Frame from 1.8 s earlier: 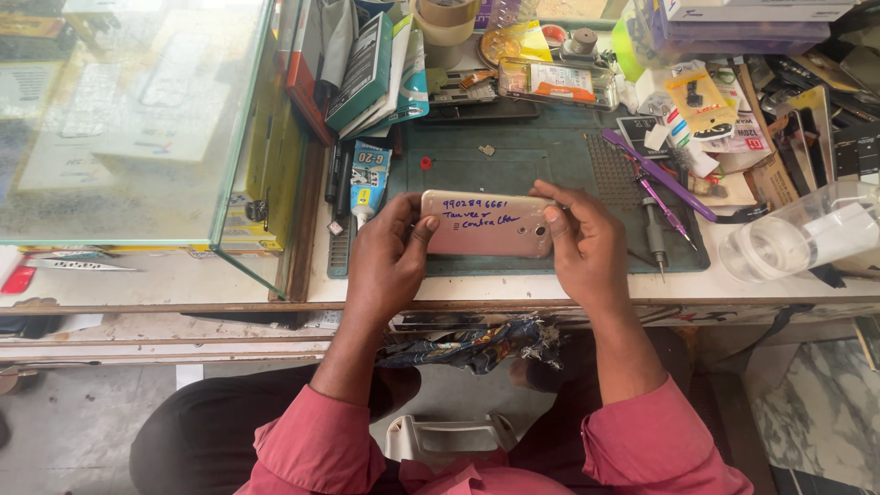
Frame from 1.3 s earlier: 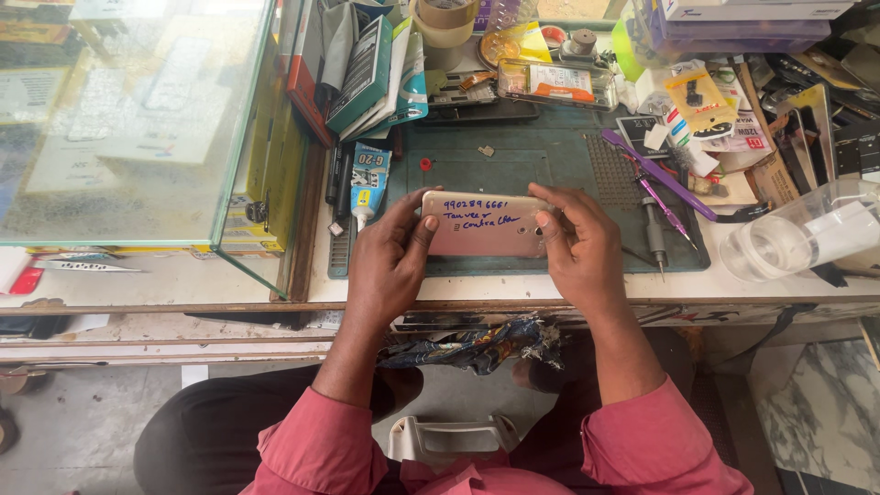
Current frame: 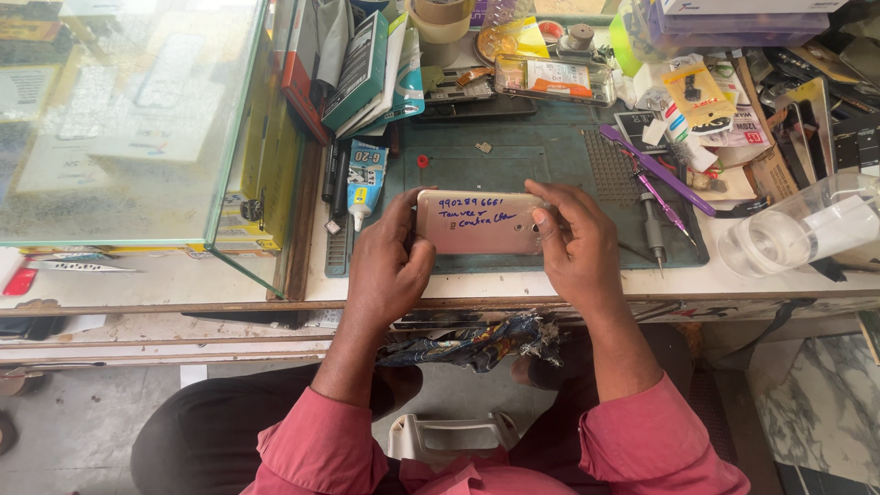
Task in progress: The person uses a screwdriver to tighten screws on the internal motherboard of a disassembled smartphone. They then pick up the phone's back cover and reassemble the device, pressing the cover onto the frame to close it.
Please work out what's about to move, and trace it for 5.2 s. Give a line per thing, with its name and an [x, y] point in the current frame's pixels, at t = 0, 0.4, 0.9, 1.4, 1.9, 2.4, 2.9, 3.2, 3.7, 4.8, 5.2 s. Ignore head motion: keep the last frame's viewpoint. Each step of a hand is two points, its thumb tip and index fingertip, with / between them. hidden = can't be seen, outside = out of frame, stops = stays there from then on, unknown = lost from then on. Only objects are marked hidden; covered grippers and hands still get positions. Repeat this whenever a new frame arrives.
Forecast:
gold and white smartphone: [484, 223] [485, 223] [486, 225] [493, 223] [474, 208] [490, 219] [457, 176] [436, 170] [444, 174] [454, 179] [460, 183]
small SIM card tray: hidden hidden hidden hidden hidden [570, 212] [570, 212] [570, 212] [548, 200] [501, 229] [499, 236]
left hand: [417, 239]/[425, 190] [429, 217]/[427, 198] [433, 218]/[429, 209] [437, 219]/[434, 199] [413, 193]/[422, 184] [441, 206]/[439, 193] [465, 206]/[459, 179] [435, 182]/[430, 149] [465, 182]/[450, 156] [484, 197]/[456, 163] [489, 200]/[460, 167]
right hand: [534, 207]/[529, 183] [533, 208]/[529, 183] [534, 209]/[530, 182] [538, 218]/[536, 201] [504, 271]/[520, 202] [534, 235]/[530, 216] [498, 244]/[491, 224] [584, 206]/[584, 198] [552, 206]/[560, 200] [510, 229]/[502, 224] [504, 229]/[505, 238]

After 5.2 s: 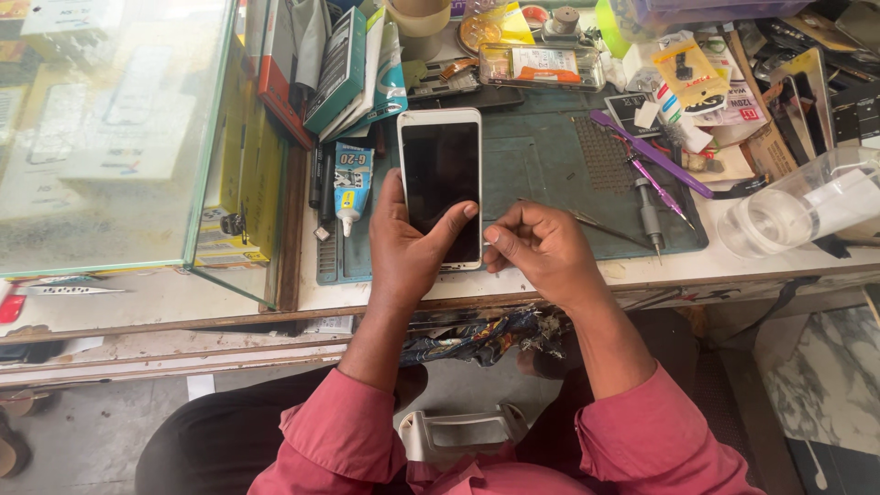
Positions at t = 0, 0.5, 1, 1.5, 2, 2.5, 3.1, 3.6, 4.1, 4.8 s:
gold and white smartphone: [441, 188] [440, 188] [441, 190] [440, 191] [444, 191] [446, 192] [456, 201] [455, 202] [461, 199] [465, 202]
right hand: [492, 232]/[493, 240] [489, 244]/[486, 247] [487, 241]/[483, 246] [489, 243]/[484, 241] [490, 244]/[484, 244] [489, 243]/[486, 245] [500, 248]/[498, 234] outside outside [839, 484]/[779, 440]

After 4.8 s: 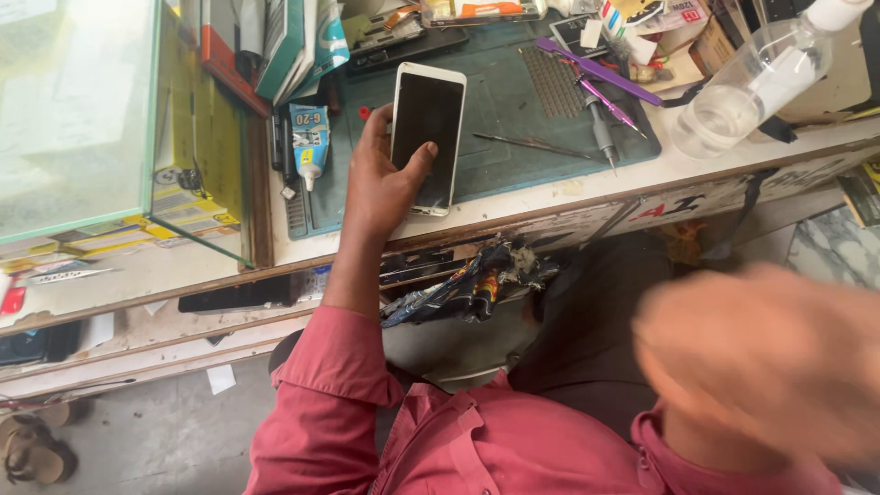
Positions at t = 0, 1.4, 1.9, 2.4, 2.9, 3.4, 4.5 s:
gold and white smartphone: [425, 139] [431, 143] [449, 157] [465, 171] [453, 149] [447, 164] [476, 124]
thin metal blade tool: [536, 147] [536, 147] [536, 147] [535, 140] [534, 133] [533, 126] [549, 87]
left hand: [433, 149]/[408, 110] [438, 138]/[411, 110] [455, 166]/[440, 115] [464, 151]/[464, 135] [457, 192]/[432, 113] [454, 209]/[432, 131] [389, 77]/[450, 131]
right hand: [756, 302]/[695, 268] [476, 336]/[485, 333] [537, 244]/[539, 230] [485, 196]/[470, 112] [482, 204]/[478, 86] [544, 136]/[550, 132] [536, 108]/[546, 115]

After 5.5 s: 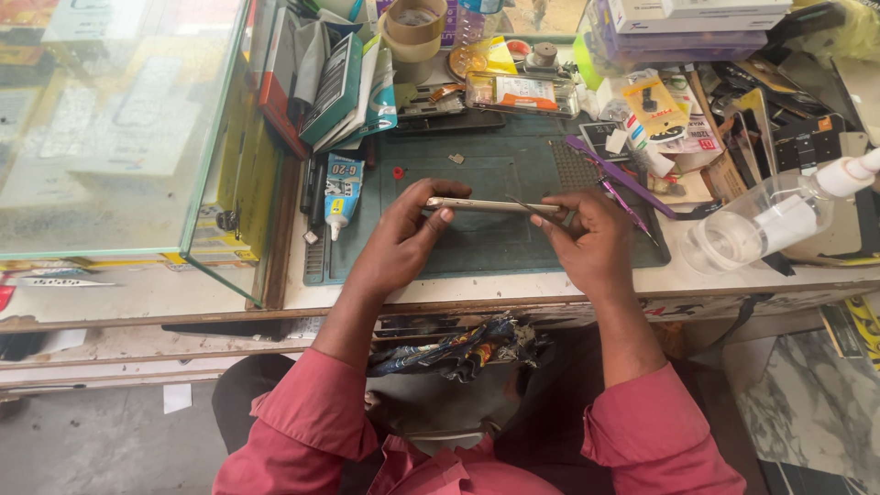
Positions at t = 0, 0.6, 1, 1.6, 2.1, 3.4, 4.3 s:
gold and white smartphone: [495, 206] [489, 216] [477, 210] [476, 211] [484, 217] [485, 212] [490, 212]
thin metal blade tool: [540, 212] [543, 213] [568, 182] [535, 197] [533, 215] stops
purple precision screwdriver: [627, 210] [627, 210] [627, 210] [627, 210] [627, 210] [581, 187] [448, 227]
grey precision screwdriver: [615, 229] [615, 229] [615, 229] [615, 229] [615, 229] [578, 214] [565, 221]
left hand: [455, 210]/[466, 190] [452, 217]/[450, 201] [449, 212]/[438, 201] [446, 214]/[439, 202] [453, 225]/[451, 208] [459, 231]/[460, 210] [460, 236]/[458, 227]
right hand: [536, 220]/[548, 202] [532, 220]/[546, 203] [567, 195]/[568, 173] [541, 213]/[547, 197] [595, 239]/[628, 230] [588, 211]/[602, 200] [482, 245]/[483, 221]

